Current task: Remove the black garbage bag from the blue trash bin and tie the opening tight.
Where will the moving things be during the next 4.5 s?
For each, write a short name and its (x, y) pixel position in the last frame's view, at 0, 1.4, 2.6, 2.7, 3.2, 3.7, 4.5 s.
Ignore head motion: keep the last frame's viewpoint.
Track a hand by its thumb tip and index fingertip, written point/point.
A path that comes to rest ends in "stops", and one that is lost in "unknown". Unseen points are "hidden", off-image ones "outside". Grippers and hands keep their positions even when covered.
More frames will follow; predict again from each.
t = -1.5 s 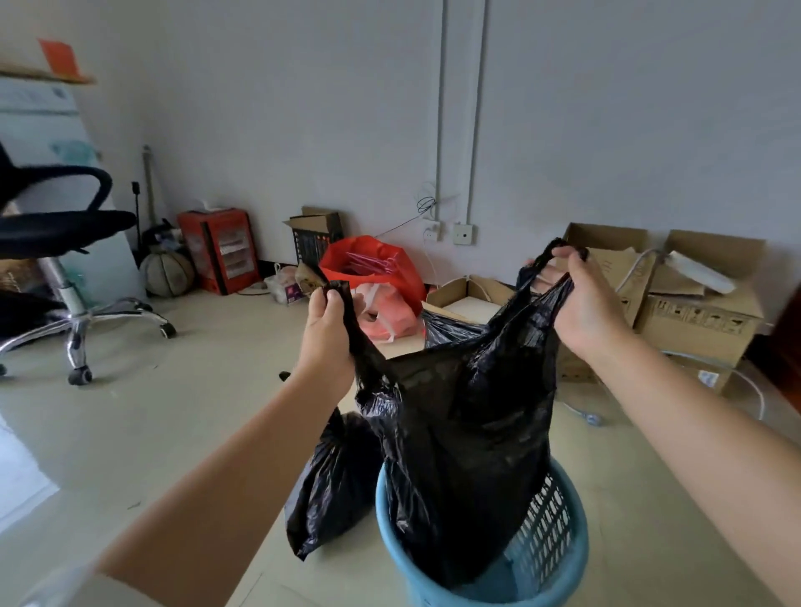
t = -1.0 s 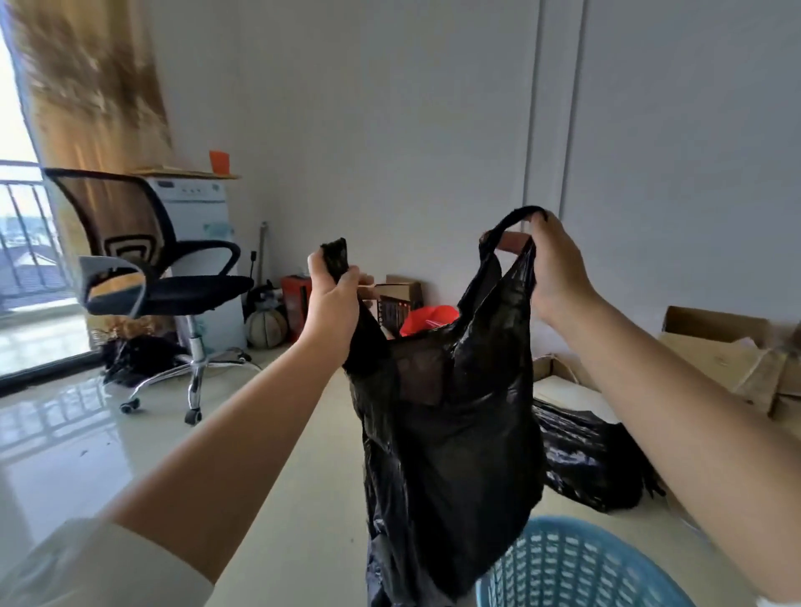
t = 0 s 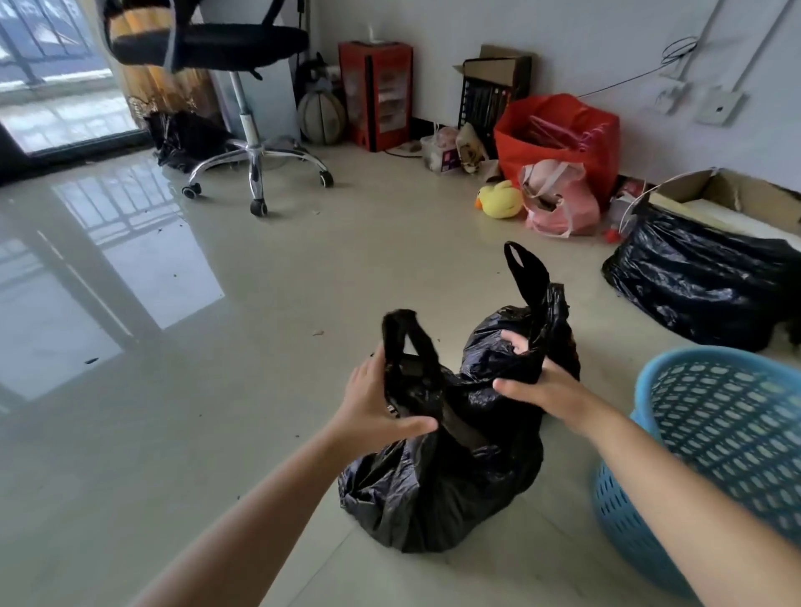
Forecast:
black garbage bag: (441, 466) (441, 457) (424, 524) stops
left hand: (438, 425)/(407, 339) (345, 395)/(364, 401) (386, 417)/(397, 443) (377, 411)/(408, 439) (351, 418)/(366, 441) (368, 414)/(389, 444) (403, 452)/(404, 454)
right hand: (489, 386)/(490, 337) (429, 357)/(430, 374) (397, 431)/(420, 451) (400, 456)/(427, 468) (414, 427)/(425, 440) (399, 419)/(391, 417) (433, 427)/(435, 430)

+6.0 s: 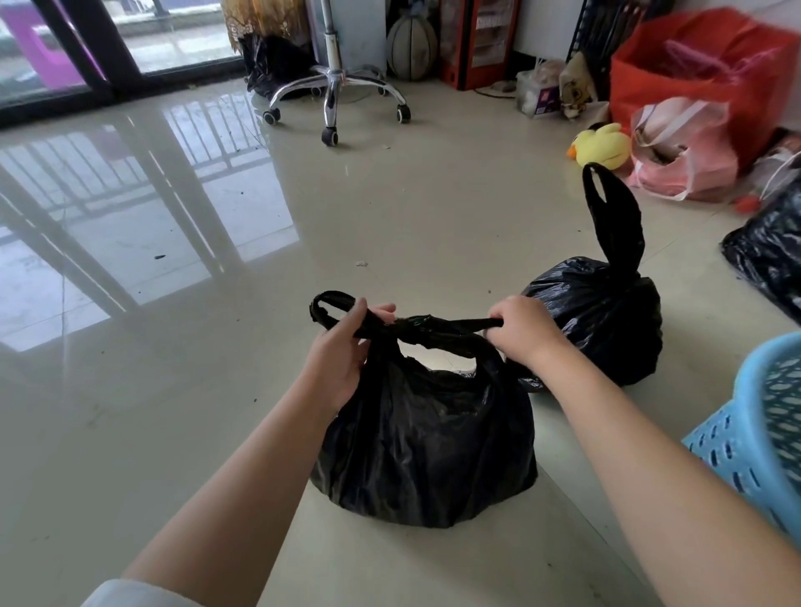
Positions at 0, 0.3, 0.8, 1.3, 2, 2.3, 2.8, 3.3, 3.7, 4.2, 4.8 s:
black garbage bag: (428, 441) (431, 431) (434, 444) (414, 445) (415, 449) (401, 465) (408, 464) (397, 508) (430, 471) (419, 427) (463, 448)
left hand: (366, 300)/(389, 327) (322, 281)/(343, 318) (364, 383)/(329, 417) (304, 410)/(305, 390) (393, 326)/(395, 349) (400, 390)/(380, 386) (417, 385)/(396, 403) (433, 409)/(428, 409) (401, 362)/(406, 398) (391, 364)/(395, 362) (408, 417)/(400, 396)
right hand: (490, 330)/(495, 342) (534, 251)/(543, 282) (488, 381)/(534, 398) (476, 432)/(496, 434) (466, 389)/(492, 402) (496, 378)/(488, 381) (500, 362)/(477, 325) (444, 420)/(431, 415) (428, 365)/(463, 381) (425, 414)/(444, 448) (467, 385)/(416, 355)

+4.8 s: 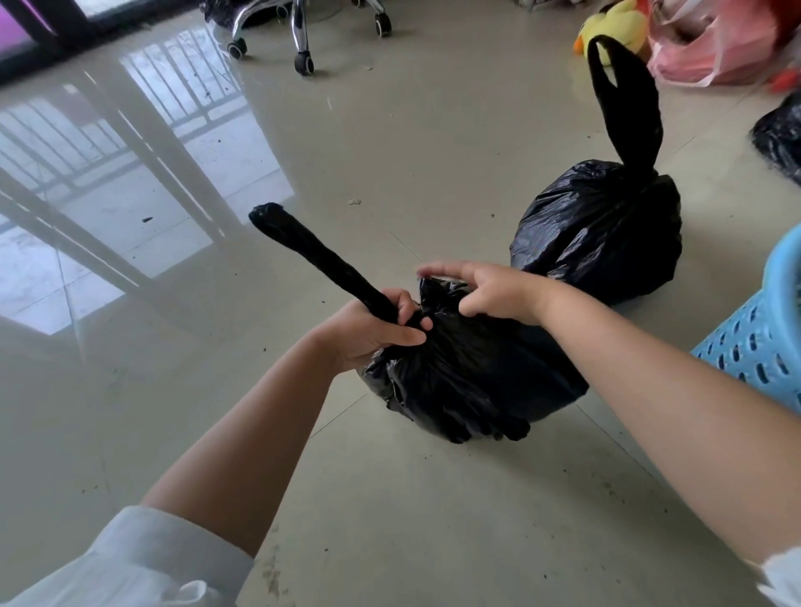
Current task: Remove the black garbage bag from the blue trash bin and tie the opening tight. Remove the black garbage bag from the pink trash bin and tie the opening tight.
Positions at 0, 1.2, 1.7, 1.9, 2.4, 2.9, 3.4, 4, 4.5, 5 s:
black garbage bag: (469, 369) (451, 399) (455, 404) (459, 411) (464, 407) (449, 421) (453, 417) (474, 347) (472, 362) outside
black garbage bag: (598, 230) (598, 230) (598, 230) (598, 230) (598, 230) (598, 230) (598, 230) (598, 230) (604, 224) outside
left hand: (412, 346)/(399, 324) (389, 321)/(399, 290) (406, 329)/(399, 323) (414, 334)/(409, 329) (361, 272)/(377, 310) (364, 316)/(354, 342) (381, 298)/(369, 307) (458, 156)/(448, 165) (469, 145)/(460, 155) outside
right hand: (470, 308)/(414, 283) (438, 321)/(418, 324) (443, 300)/(438, 314) (446, 327)/(409, 326) (456, 315)/(445, 320) (474, 350)/(459, 359) (508, 336)/(480, 333) (588, 116)/(644, 24) (555, 106)/(572, 103) outside

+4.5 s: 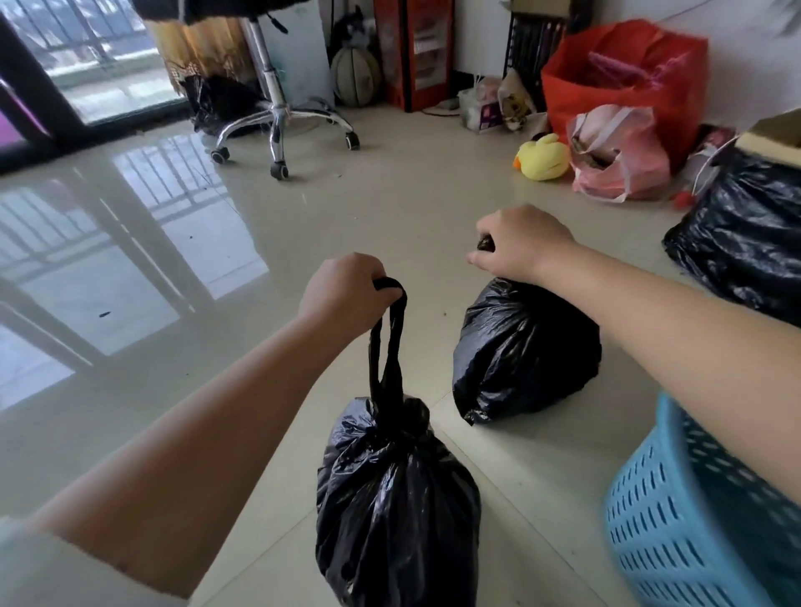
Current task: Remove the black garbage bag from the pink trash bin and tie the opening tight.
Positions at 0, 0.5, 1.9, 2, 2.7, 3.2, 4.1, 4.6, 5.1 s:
black garbage bag: (398, 501) (317, 401) hidden hidden hidden hidden hidden hidden hidden
black garbage bag: (526, 347) (508, 207) hidden hidden hidden hidden hidden hidden hidden
left hand: (394, 285)/(386, 294) outside unknown
right hand: (470, 250)/(486, 245) outside unknown

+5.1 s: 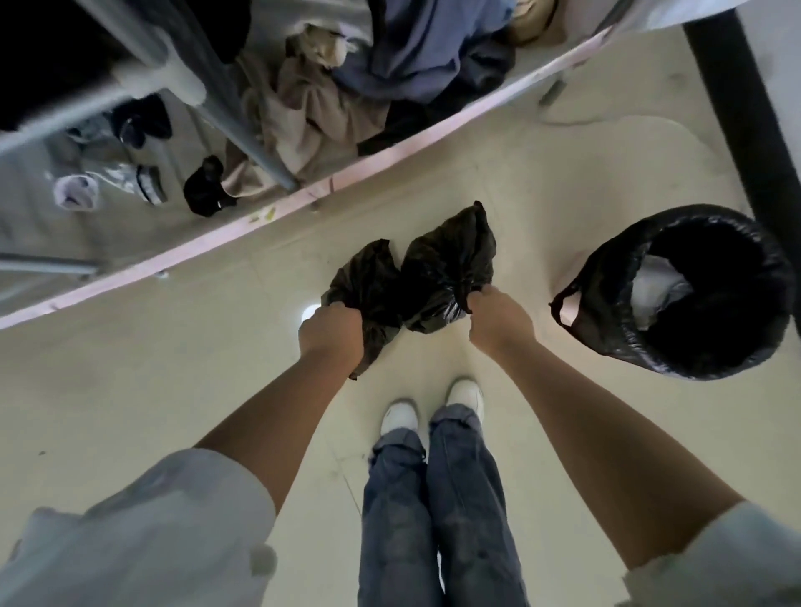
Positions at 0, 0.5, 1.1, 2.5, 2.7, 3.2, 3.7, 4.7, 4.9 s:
black garbage bag: (368, 298) (354, 316) stops
black garbage bag: (682, 292) (682, 292) (682, 292) (698, 293) (694, 289) (707, 303) (682, 289) (693, 283) (682, 281)
left hand: (348, 328)/(345, 323) (502, 321)/(502, 294) (768, 437)/(734, 415) (710, 373)/(683, 358) (705, 363)/(682, 350) (718, 365)/(698, 367) (624, 351)/(608, 335) (627, 310)/(582, 315) (595, 313)/(565, 315)
right hand: (480, 315)/(472, 305) (633, 336)/(616, 309) outside (727, 343)/(717, 336) (731, 340)/(723, 324) (767, 366)/(762, 359) (781, 336)/outside outside outside

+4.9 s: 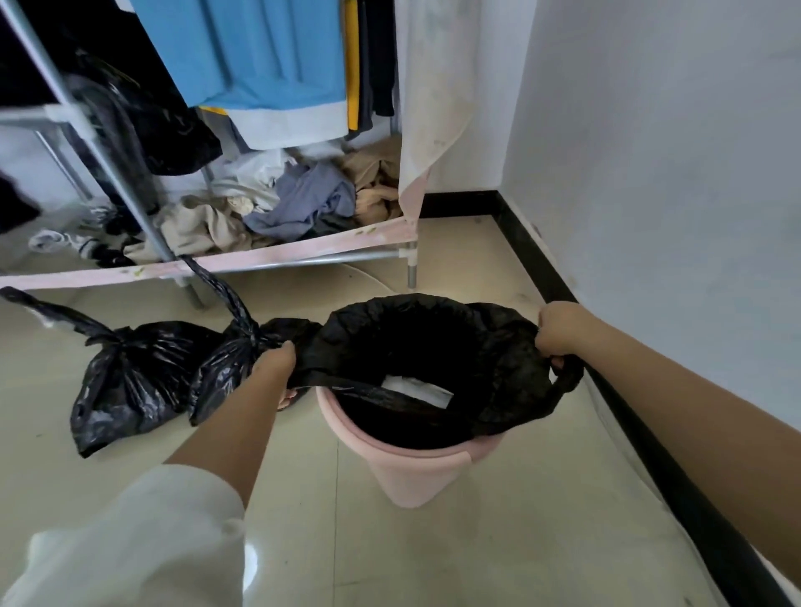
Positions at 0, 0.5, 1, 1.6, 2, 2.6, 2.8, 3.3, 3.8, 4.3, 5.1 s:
black garbage bag: (423, 367) (424, 362) (408, 268) (139, 395) (99, 510) (128, 526) (145, 518) (177, 503) (99, 517) (114, 541) (134, 539)
left hand: (291, 344)/(283, 363) (336, 262)/(352, 265) (188, 1)/(211, 16) outside outside (32, 511)/outside (54, 490)/(43, 488) (107, 479)/(89, 517) outside outside outside
right hand: (548, 343)/(548, 344) (568, 272)/(558, 281) outside (92, 147)/(104, 148) (101, 353)/(104, 357) (114, 453)/(150, 408) (131, 431)/(150, 416) (170, 386)/(171, 388) (113, 398)/(107, 402) (144, 460)/(135, 443) (129, 417)/(112, 445)

